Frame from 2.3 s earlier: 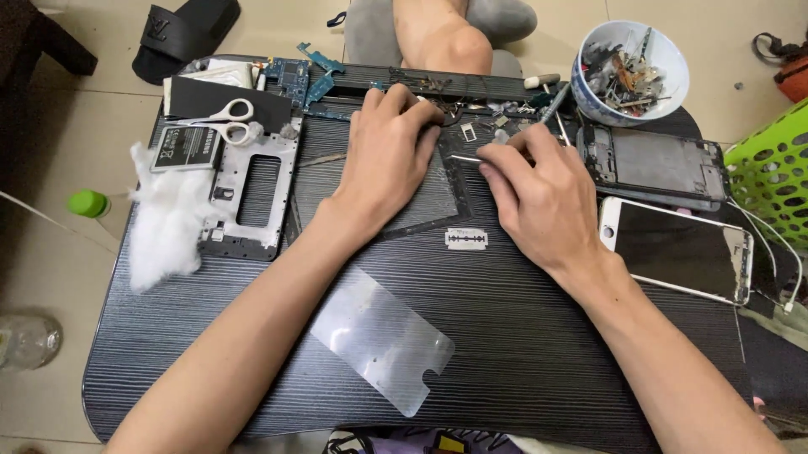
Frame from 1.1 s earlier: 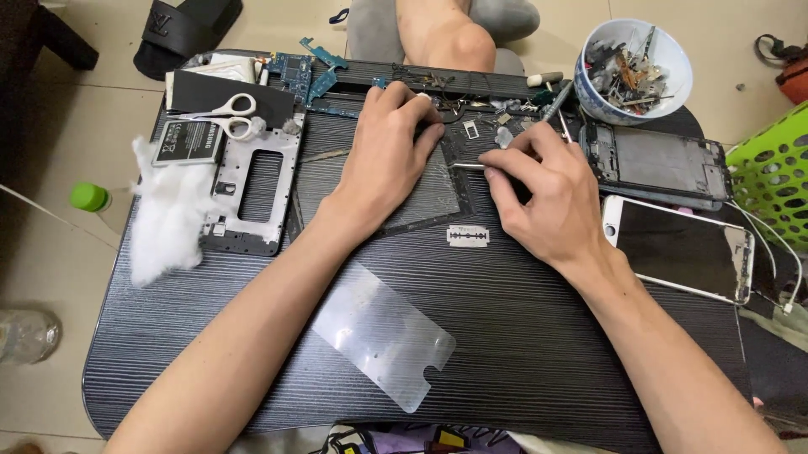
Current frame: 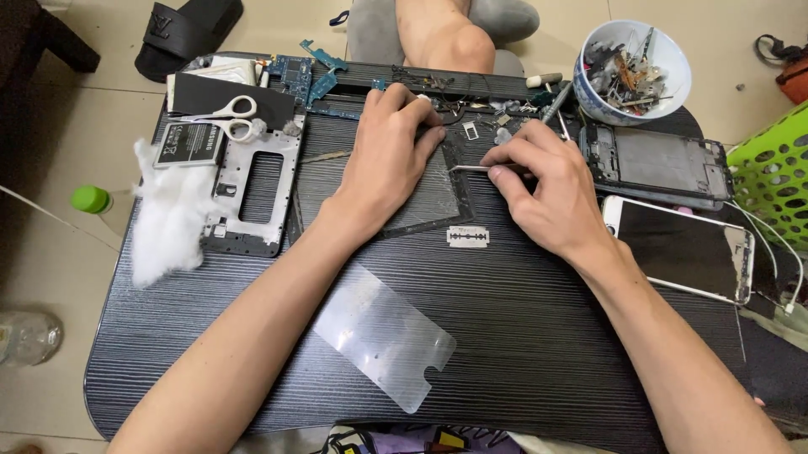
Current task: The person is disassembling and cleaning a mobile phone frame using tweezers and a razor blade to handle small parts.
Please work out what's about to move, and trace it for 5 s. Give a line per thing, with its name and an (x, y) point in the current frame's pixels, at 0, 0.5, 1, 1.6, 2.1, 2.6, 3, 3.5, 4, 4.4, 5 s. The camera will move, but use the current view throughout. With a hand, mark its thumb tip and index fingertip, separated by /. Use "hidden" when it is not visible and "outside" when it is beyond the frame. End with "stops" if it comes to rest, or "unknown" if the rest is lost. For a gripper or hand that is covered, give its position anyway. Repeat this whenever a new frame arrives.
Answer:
curved metal tweezers: (480, 168) (479, 165) (480, 176) (483, 156) (503, 139) (510, 142) (507, 143) (504, 144) (502, 146) (488, 146) (487, 155)
left hand: (437, 132)/(433, 126) (435, 131)/(433, 126) (436, 131)/(433, 126) (433, 128)/(432, 126) (466, 140)/(467, 117) (483, 99)/(480, 96) (614, 87)/(617, 85) (596, 79)/(601, 74) (446, 117)/(453, 110) (434, 133)/(437, 124) (435, 129)/(432, 126)
right hand: (498, 172)/(488, 172) (493, 173)/(485, 164) (492, 177)/(480, 177) (502, 163)/(492, 153) (521, 153)/(508, 136) (527, 154)/(521, 137) (528, 173)/(528, 135) (526, 173)/(527, 144) (519, 155)/(510, 145) (507, 159)/(488, 145) (502, 161)/(485, 149)

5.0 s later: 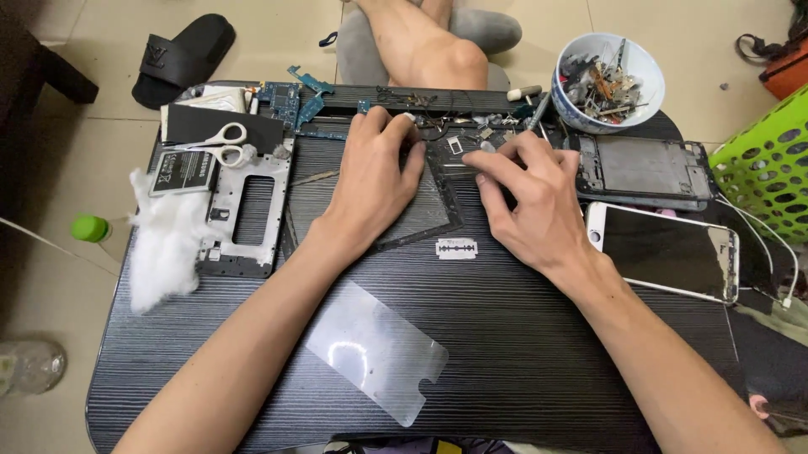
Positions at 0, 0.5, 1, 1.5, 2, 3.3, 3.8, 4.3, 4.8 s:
curved metal tweezers: (468, 168) (467, 166) (466, 174) (465, 178) (453, 176) (444, 175) stops
left hand: (418, 145)/(415, 142) (416, 148)/(413, 146) (420, 147)/(414, 146) (423, 146)/(417, 146) (415, 141)/(407, 144) (404, 147)/(401, 146) (404, 147)/(402, 145) (404, 138)/(404, 132) (404, 135)/(405, 137)
right hand: (483, 173)/(466, 162) (484, 173)/(467, 159) (475, 170)/(474, 166) (470, 176)/(476, 175) (456, 173)/(466, 172) (449, 174)/(454, 171) (453, 175)/(456, 173) (455, 170)/(458, 166) (447, 169)/(455, 165)

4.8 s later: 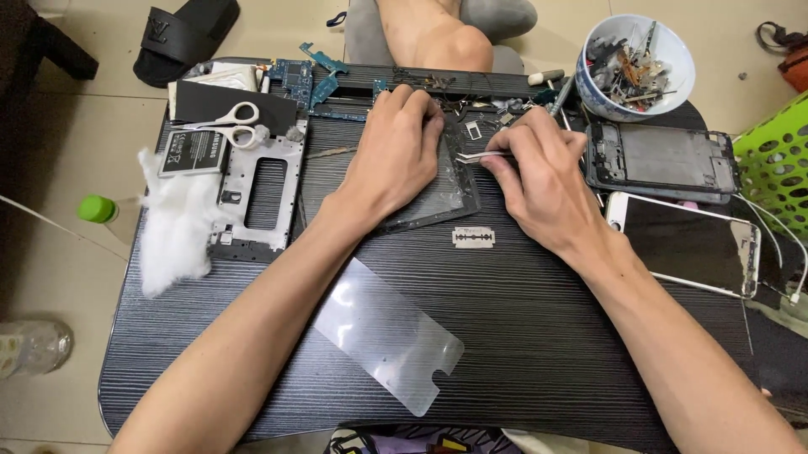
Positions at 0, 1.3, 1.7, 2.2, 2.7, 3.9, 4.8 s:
left hand: (437, 119)/(437, 121) (434, 125)/(437, 124) (435, 126)/(438, 124) (435, 127)/(437, 125) (435, 129)/(438, 127) (429, 128)/(437, 121) (451, 167)/(439, 121)

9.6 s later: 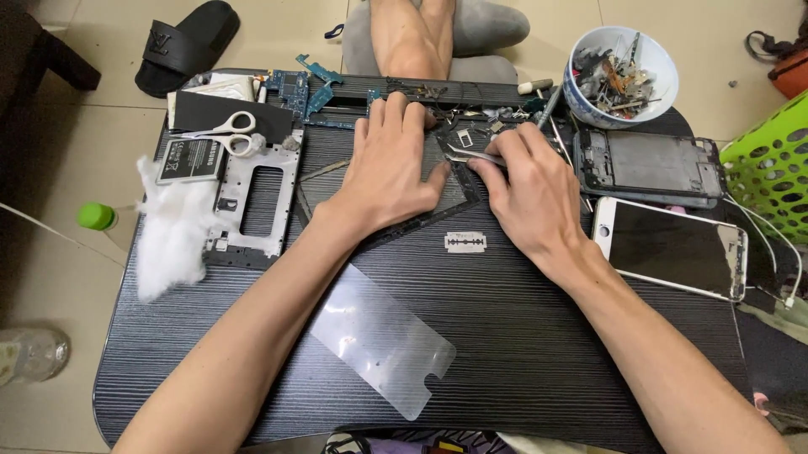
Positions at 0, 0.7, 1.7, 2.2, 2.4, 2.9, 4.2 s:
left hand: (443, 168)/(427, 127) (442, 168)/(428, 127) (443, 168)/(425, 127) (443, 165)/(429, 130) (441, 164)/(426, 136) (440, 164)/(427, 156) (441, 164)/(426, 157)
right hand: (477, 163)/(492, 158) (476, 162)/(491, 156) (479, 163)/(493, 158) (479, 161)/(493, 160) (476, 160)/(491, 157) (476, 158)/(488, 158) (472, 159)/(494, 176)

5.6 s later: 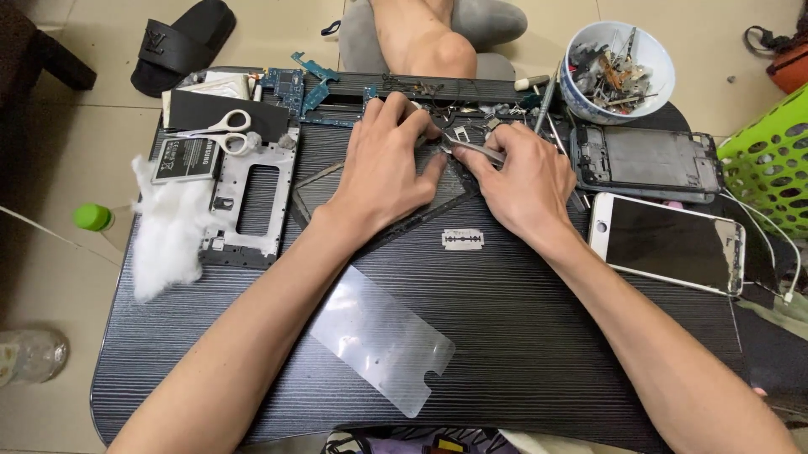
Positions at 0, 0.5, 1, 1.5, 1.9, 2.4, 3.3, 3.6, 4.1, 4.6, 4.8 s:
curved metal tweezers: (478, 149) (481, 146) (481, 146) (480, 149) (480, 154) (496, 140) (501, 135) (499, 133) (501, 125) (480, 149) (478, 152)
small silvery adhesive scrap: (446, 149) (446, 149) (446, 149) (447, 147) (446, 150) (458, 129) (460, 131) (457, 123) hidden hidden hidden
left hand: (440, 159)/(432, 139) (440, 158)/(432, 139) (438, 157)/(432, 139) (441, 157)/(432, 136) (439, 158)/(432, 137) (441, 156)/(434, 135) (457, 143)/(443, 141) (460, 129)/(440, 138) (450, 149)/(437, 122) (458, 164)/(431, 110) (456, 166)/(428, 121)
right hand: (470, 155)/(490, 173) (468, 153)/(488, 172) (468, 153)/(488, 173) (470, 159)/(491, 169) (469, 163)/(494, 162) (474, 142)/(506, 155) (467, 131)/(504, 142) (465, 132)/(505, 139) (499, 129)/(513, 123) (486, 152)/(494, 147) (480, 155)/(489, 149)

